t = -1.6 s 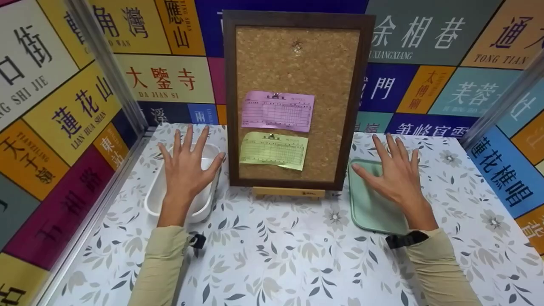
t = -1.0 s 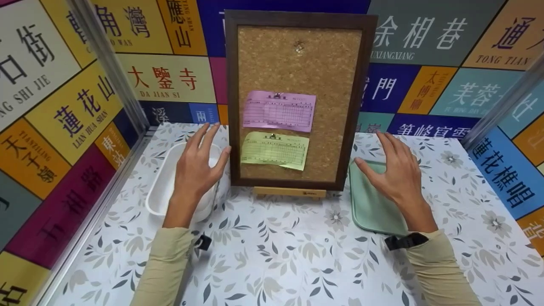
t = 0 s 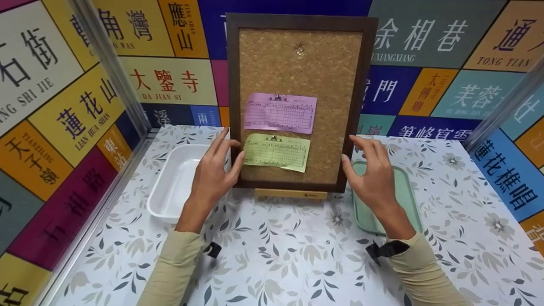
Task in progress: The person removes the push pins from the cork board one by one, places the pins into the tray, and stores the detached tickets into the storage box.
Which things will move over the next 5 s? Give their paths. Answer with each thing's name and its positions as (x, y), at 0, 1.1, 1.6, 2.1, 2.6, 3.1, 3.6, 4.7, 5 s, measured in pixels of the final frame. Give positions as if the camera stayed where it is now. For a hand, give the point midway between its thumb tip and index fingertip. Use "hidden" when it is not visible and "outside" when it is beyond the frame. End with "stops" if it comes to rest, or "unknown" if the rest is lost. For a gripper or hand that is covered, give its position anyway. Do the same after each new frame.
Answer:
right hand: (352, 143) (301, 147) (288, 142) (282, 138) (281, 136) (280, 135) (279, 135) (278, 141) (281, 144)

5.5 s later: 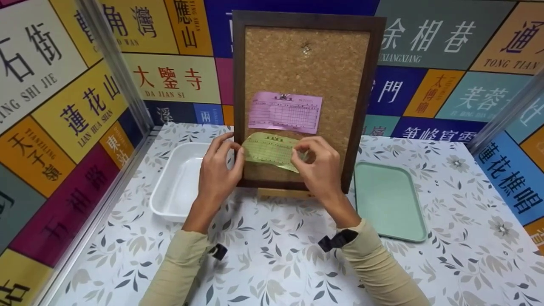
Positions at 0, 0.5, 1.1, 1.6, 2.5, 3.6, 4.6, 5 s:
yellow-green paper ticket: (274, 151) (270, 149) (263, 150) (260, 152) (243, 156) (216, 166) (202, 173) (203, 178)
metal push pin: (293, 148) (311, 149) (341, 150) (361, 151) (379, 157) (379, 161) hidden hidden
left hand: (247, 146) (242, 144) (234, 138) (231, 136) (217, 132) (206, 132) (196, 141) (199, 149)
right hand: (300, 146) (318, 147) (348, 148) (370, 151) (387, 153) (386, 158) (380, 174) (379, 185)

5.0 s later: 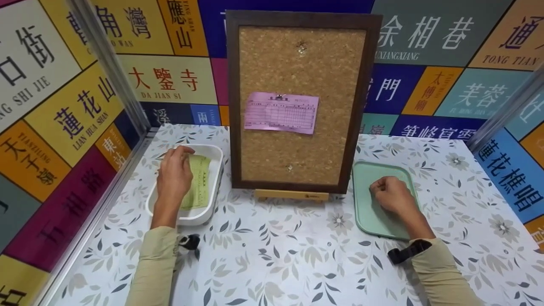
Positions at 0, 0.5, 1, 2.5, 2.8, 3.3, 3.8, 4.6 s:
yellow-green paper ticket: (196, 182) (198, 187) (189, 192) stops
left hand: (195, 151) (196, 160) (198, 158) (234, 139) (238, 135) (247, 127) (252, 123) (252, 123)
right hand: (378, 185) (380, 186) (380, 185) (375, 148) (371, 141) (360, 131) (341, 121) (306, 111)

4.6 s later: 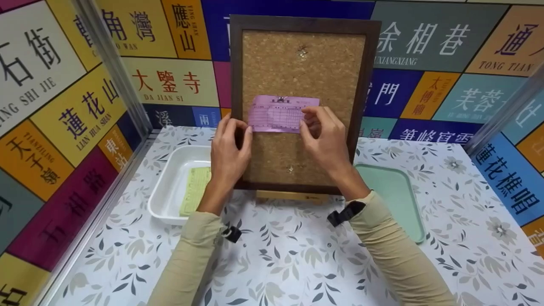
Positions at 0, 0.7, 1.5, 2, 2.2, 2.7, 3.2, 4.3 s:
metal push pin: (280, 99) (280, 99) (279, 99) (280, 100) (280, 99) (279, 100) (279, 101) (292, 113)
right hand: (307, 113) (290, 104) (288, 98) (287, 97) (287, 96) (286, 98) (286, 100) (300, 112)

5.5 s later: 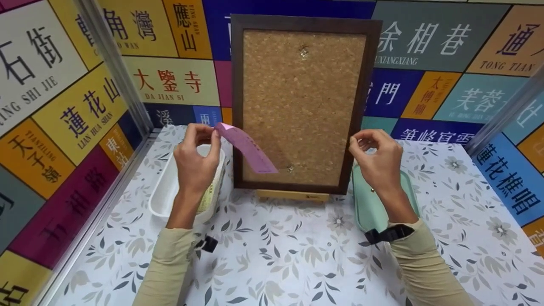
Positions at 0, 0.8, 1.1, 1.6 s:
pink paper ticket: (246, 148) (233, 158) (217, 162) (198, 172)
metal push pin: (351, 138) (385, 160) (387, 167) (389, 169)
left hand: (221, 128) (208, 134) (201, 134) (192, 138)
right hand: (359, 135) (392, 158) (394, 162) (395, 166)

